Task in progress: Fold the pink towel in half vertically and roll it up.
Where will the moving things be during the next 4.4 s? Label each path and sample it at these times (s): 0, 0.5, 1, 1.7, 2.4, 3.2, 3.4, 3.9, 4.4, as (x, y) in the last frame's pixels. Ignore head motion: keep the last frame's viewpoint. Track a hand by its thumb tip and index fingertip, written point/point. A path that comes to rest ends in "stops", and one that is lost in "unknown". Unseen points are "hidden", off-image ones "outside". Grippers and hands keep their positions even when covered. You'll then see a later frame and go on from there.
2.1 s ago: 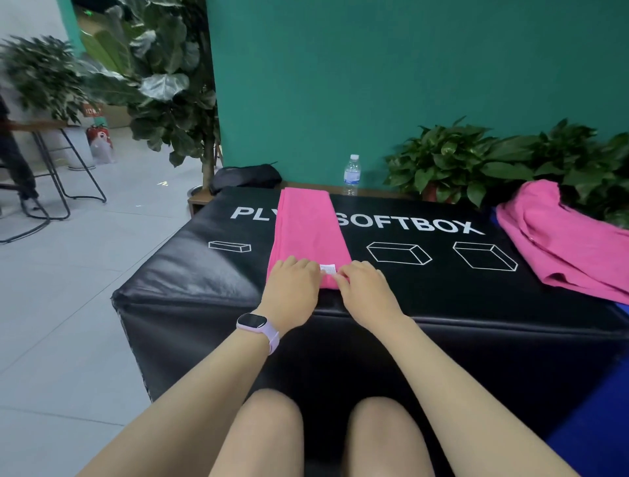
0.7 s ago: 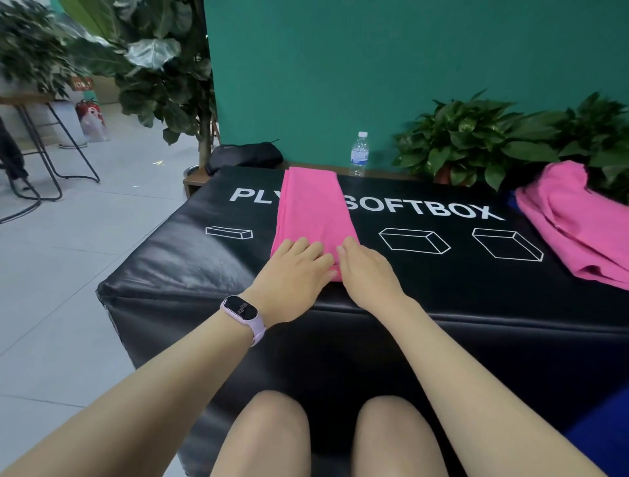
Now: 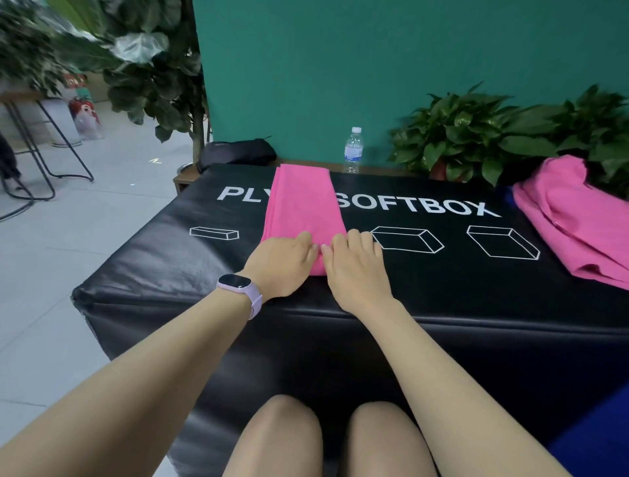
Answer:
pink towel: (304, 214) (304, 215) (305, 210) (304, 209) (302, 219) (302, 208) (302, 207) (299, 201) (280, 222)
left hand: (308, 249)/(299, 256) (298, 271)/(299, 270) (304, 249)/(303, 252) (305, 234)/(295, 250) (300, 259)/(299, 254) (299, 240)/(292, 251) (297, 247)/(292, 258) (302, 233)/(296, 246) (298, 267)/(297, 278)
right hand: (330, 247)/(339, 254) (327, 243)/(330, 248) (320, 249)/(327, 250) (319, 238)/(330, 247) (322, 261)/(323, 270) (322, 246)/(322, 251) (325, 244)/(324, 247) (318, 234)/(320, 245) (328, 258)/(327, 278)

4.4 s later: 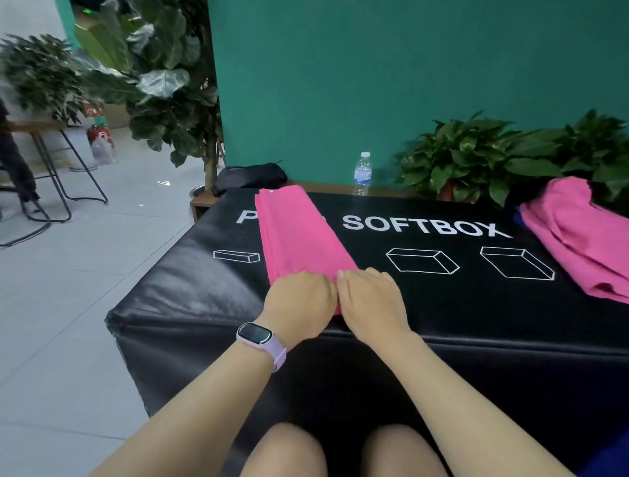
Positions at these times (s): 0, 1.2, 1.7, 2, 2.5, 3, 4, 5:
pink towel: (303, 244) (300, 234) (312, 247) (313, 248) (314, 241) (311, 238) (320, 251) (321, 244)
left hand: (320, 287)/(320, 297) (311, 274)/(309, 287) (302, 275)/(301, 291) (303, 285)/(298, 300) (305, 265)/(305, 270) (304, 250)/(300, 268) (301, 281)/(302, 290) (295, 266)/(294, 272)
right hand: (349, 278)/(348, 297) (325, 259)/(333, 268) (338, 273)/(338, 289) (340, 270)/(340, 284) (328, 258)/(336, 281) (331, 254)/(335, 274) (339, 272)/(338, 292) (331, 270)/(340, 281)

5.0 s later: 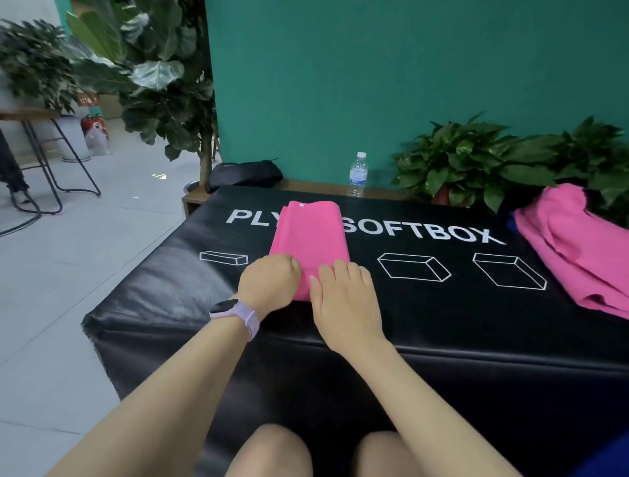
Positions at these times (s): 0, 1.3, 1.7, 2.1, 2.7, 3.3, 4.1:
pink towel: (310, 248) (302, 264) (302, 253) (301, 248) (301, 245) (307, 258) (306, 245)
left hand: (283, 270)/(282, 276) (296, 283)/(293, 289) (294, 277)/(294, 293) (308, 265)/(304, 279) (295, 259)/(293, 268) (295, 270)/(295, 279) (291, 254)/(296, 260)
right hand: (319, 276)/(328, 287) (329, 277)/(335, 301) (327, 262)/(333, 285) (327, 252)/(332, 272) (330, 261)/(326, 270) (325, 258)/(326, 274) (319, 238)/(321, 257)

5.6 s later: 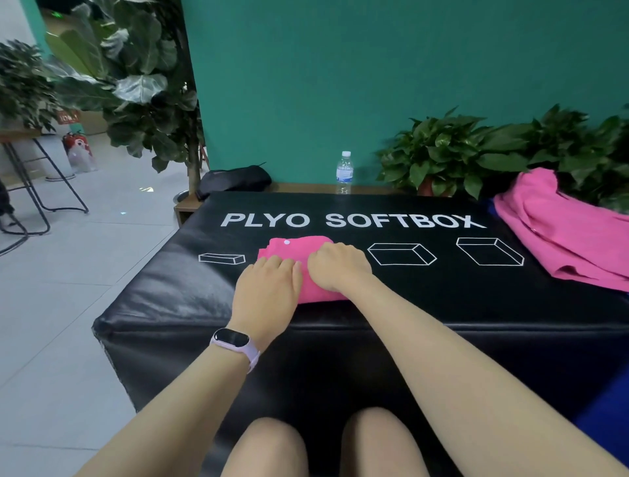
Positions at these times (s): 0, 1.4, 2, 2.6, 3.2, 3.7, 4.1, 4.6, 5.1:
pink towel: (306, 269) (301, 251) (305, 257) (318, 278) (316, 264) (316, 253) (311, 245) (351, 226) (355, 211)
left hand: (288, 267)/(287, 283) (289, 234)/(285, 242) (284, 243)/(287, 244) (300, 266)/(304, 262) (297, 253)/(304, 246) (298, 238)/(301, 243) (295, 227)/(296, 232) (351, 238)/(343, 222) (356, 225)/(343, 213)
right hand: (322, 257)/(322, 271) (308, 223)/(318, 243) (316, 229)/(323, 248) (323, 248)/(332, 265) (323, 233)/(328, 251) (319, 224)/(325, 243) (318, 222)/(326, 238) (351, 204)/(364, 225) (385, 169)/(360, 191)

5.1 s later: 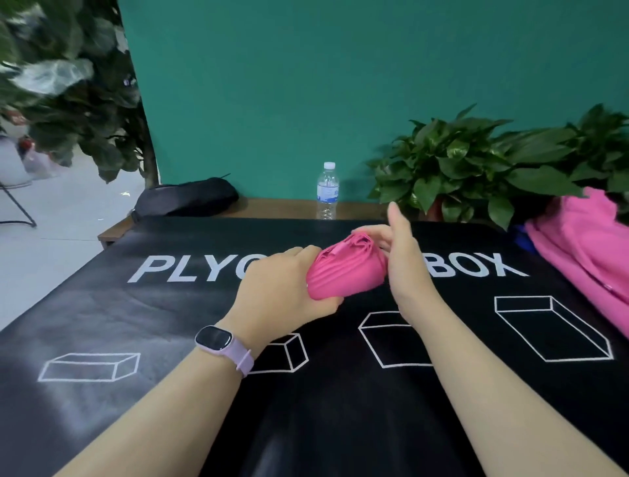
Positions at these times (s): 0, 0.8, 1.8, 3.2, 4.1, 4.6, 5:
pink towel: (340, 270) (311, 238) (334, 257) (348, 262) (349, 259) (350, 262) (331, 278)
left hand: (342, 297)/(320, 272) (332, 227)/(320, 228) (314, 232)/(315, 259) (315, 246)/(306, 266) (282, 236)/(275, 253) (271, 231)/(280, 240) (266, 219)/(281, 217)
right hand: (391, 202)/(348, 235) (330, 220)/(298, 224) (319, 243)/(307, 246) (335, 238)/(316, 266) (331, 243)/(327, 258) (332, 244)/(324, 261) (309, 284)/(318, 268)

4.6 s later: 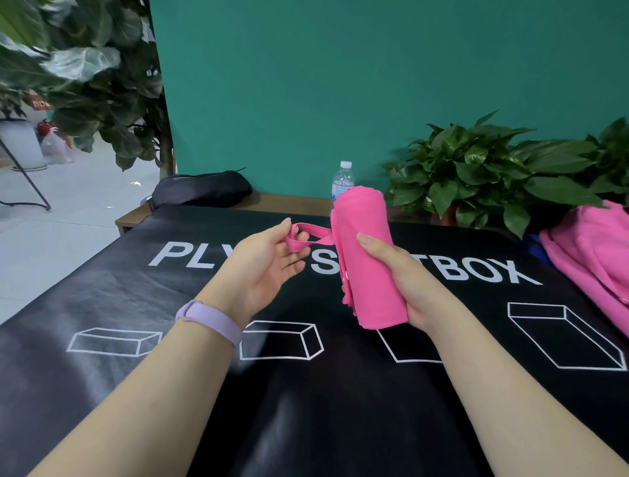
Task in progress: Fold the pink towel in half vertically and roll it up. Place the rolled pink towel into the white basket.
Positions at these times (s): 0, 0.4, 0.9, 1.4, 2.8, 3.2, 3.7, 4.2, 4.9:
pink towel: (369, 258) (351, 271) (327, 268) (343, 248) (357, 259) (352, 263) (358, 264) (375, 268) outside
left hand: (292, 223)/(301, 233) (291, 211)/(305, 209) (316, 228)/(327, 227) (323, 233)/(331, 226) (315, 220)/(310, 256) (312, 222)/(324, 225) (356, 245)/(356, 228) (373, 254)/(380, 259) outside
right hand: (355, 238)/(342, 256) (330, 276)/(337, 262) (325, 300)/(332, 257) (331, 271)/(356, 245) (336, 248)/(337, 253) (337, 235)/(321, 262) (361, 227)/(336, 247) (378, 235)/(360, 252) outside

